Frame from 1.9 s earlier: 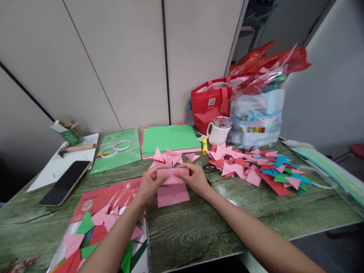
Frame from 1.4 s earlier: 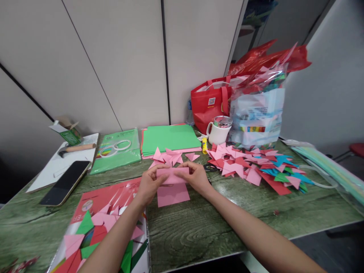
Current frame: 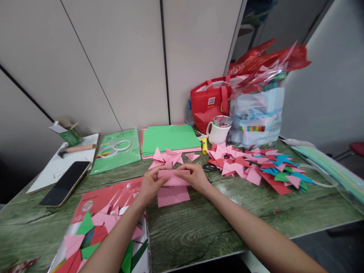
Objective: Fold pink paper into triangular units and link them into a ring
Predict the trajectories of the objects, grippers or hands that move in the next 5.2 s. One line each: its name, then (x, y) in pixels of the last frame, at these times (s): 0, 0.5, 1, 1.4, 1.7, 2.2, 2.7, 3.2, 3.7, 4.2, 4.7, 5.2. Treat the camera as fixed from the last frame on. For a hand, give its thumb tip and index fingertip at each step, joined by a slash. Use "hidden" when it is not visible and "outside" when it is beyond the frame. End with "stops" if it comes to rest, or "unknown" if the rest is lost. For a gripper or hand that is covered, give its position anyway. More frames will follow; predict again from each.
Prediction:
pink paper square: (173, 177) (173, 177) (174, 177) (174, 177) (175, 175) (176, 174) (175, 172) (174, 169) (173, 168) (170, 167) stops
left hand: (171, 177)/(171, 169) (172, 177)/(171, 169) (175, 182)/(171, 169) (178, 183)/(174, 177) (175, 180)/(174, 175) (173, 178)/(172, 167) (174, 179)/(177, 172) (171, 177)/(173, 171) (173, 176)/(173, 171) (170, 175)/(170, 169) (169, 175)/(169, 168) (167, 173)/(166, 165)
right hand: (175, 173)/(175, 174) (176, 172)/(176, 175) (176, 171)/(177, 174) (176, 172)/(177, 174) (177, 169)/(178, 172) (178, 168)/(179, 171) (177, 171)/(177, 166) (174, 179)/(178, 162) (175, 178)/(181, 167) (174, 175)/(177, 174) (177, 174)/(179, 169) (181, 170)/(177, 167)

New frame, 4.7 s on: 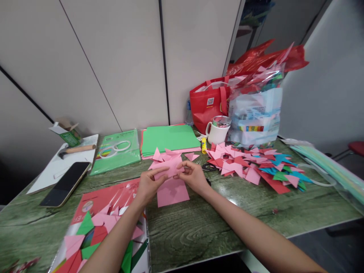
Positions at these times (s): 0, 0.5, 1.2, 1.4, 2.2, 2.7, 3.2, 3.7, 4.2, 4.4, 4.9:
pink paper square: (169, 168) (166, 167) (170, 167) (172, 167) (171, 164) (171, 171) (168, 171) (158, 167) (156, 172) (155, 174) (156, 177)
black-handled scissors: (206, 171) (206, 171) (206, 171) (206, 171) (206, 171) (206, 171) (206, 171) (206, 171) (198, 175) (196, 169) (177, 183)
left hand: (169, 175)/(169, 168) (166, 173)/(165, 165) (164, 170)/(161, 156) (164, 170)/(153, 153) (162, 168)/(158, 164) (158, 163)/(163, 163) (168, 173)/(168, 170) (159, 169)/(156, 153) (156, 164)/(158, 157) (153, 163)/(159, 166) (157, 171)/(157, 164)
right hand: (176, 174)/(178, 170) (180, 171)/(176, 167) (180, 168)/(180, 159) (179, 170)/(180, 160) (183, 168)/(183, 165) (183, 171)/(184, 171) (187, 167)/(178, 160) (209, 180)/(198, 169) (210, 179)/(203, 173) (204, 173)/(200, 169) (179, 176)/(182, 178)

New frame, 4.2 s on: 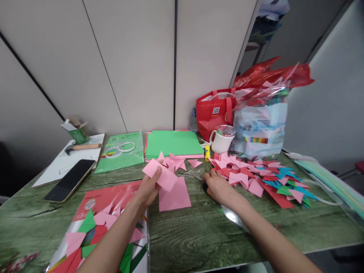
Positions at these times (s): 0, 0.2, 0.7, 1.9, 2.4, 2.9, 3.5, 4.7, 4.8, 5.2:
pink paper square: (160, 175) (160, 177) (161, 180) (164, 166) (159, 161) (160, 162) stops
black-handled scissors: (204, 181) (203, 175) (190, 187) (191, 173) (194, 171) (190, 177) stops
left hand: (162, 167)/(163, 160) (159, 166)/(164, 169) (163, 174)/(162, 167) (167, 172)/(166, 168) (161, 168)/(161, 159) (161, 167)/(161, 159) (165, 172)/(167, 164) stops
right hand: (213, 187)/(206, 180) (207, 180)/(203, 176) (183, 181)/(185, 183) (193, 171)/(186, 168) (194, 172)/(189, 168) (189, 182)/(182, 174) (188, 188)/(182, 180) stops

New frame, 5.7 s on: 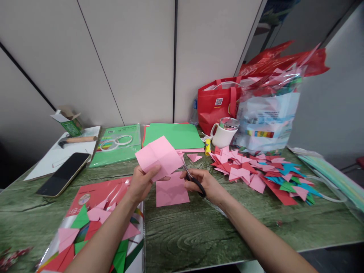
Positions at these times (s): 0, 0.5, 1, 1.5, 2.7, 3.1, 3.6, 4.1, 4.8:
pink paper square: (160, 158) (160, 158) (160, 158) (163, 161) (165, 163) (166, 164) (166, 164) (168, 166) (168, 166)
left hand: (161, 167)/(162, 160) (160, 167)/(161, 160) (161, 167)/(162, 160) (164, 169)/(165, 164) (167, 172)/(169, 166) (168, 172)/(170, 166) (167, 172)/(169, 166) (171, 174)/(172, 169) (170, 174)/(173, 169)

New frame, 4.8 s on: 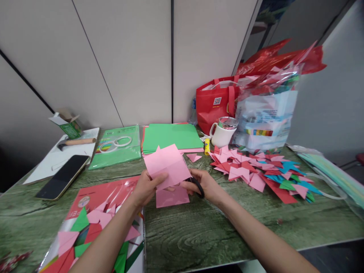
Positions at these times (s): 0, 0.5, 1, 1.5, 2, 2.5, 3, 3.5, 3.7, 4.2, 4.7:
pink paper square: (167, 167) (167, 167) (162, 161) (160, 161) (165, 168) (166, 169) (172, 167) (170, 170) (170, 171) (167, 167) (163, 164)
black-handled scissors: (193, 180) (193, 180) (193, 172) (204, 172) stops
left hand: (169, 175)/(172, 169) (169, 175)/(172, 169) (165, 171)/(166, 164) (164, 171)/(163, 164) (164, 168)/(169, 171) (170, 174)/(170, 175) (168, 172)/(163, 167) (168, 172)/(164, 178) (169, 172)/(164, 180) (164, 168)/(162, 171) (169, 174)/(163, 159)
right hand: (180, 185)/(184, 185) (181, 185)/(182, 184) (197, 182)/(194, 166) (184, 171)/(181, 163) (170, 179)/(175, 171) (169, 181)/(174, 178) (177, 170)/(180, 167) (176, 172)/(176, 171) (176, 171)/(177, 174) (175, 172)/(176, 173) (174, 177)/(170, 170)

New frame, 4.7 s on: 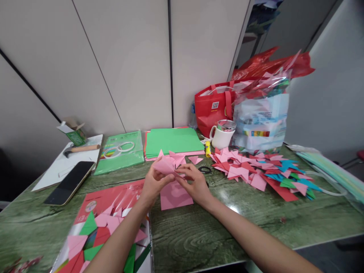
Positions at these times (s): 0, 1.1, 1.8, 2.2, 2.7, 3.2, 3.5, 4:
pink paper square: (167, 166) (172, 169) (178, 164) (176, 169) (168, 161) (173, 161) stops
left hand: (173, 175)/(166, 161) (168, 171)/(163, 163) (172, 178)/(177, 170) (178, 188)/(180, 175) (172, 175)/(173, 172) (174, 176)/(168, 161) stops
right hand: (178, 178)/(173, 172) (182, 172)/(181, 168) (188, 166)/(185, 164) (187, 170)/(183, 167) (179, 180)/(180, 169) (180, 173)/(182, 172) stops

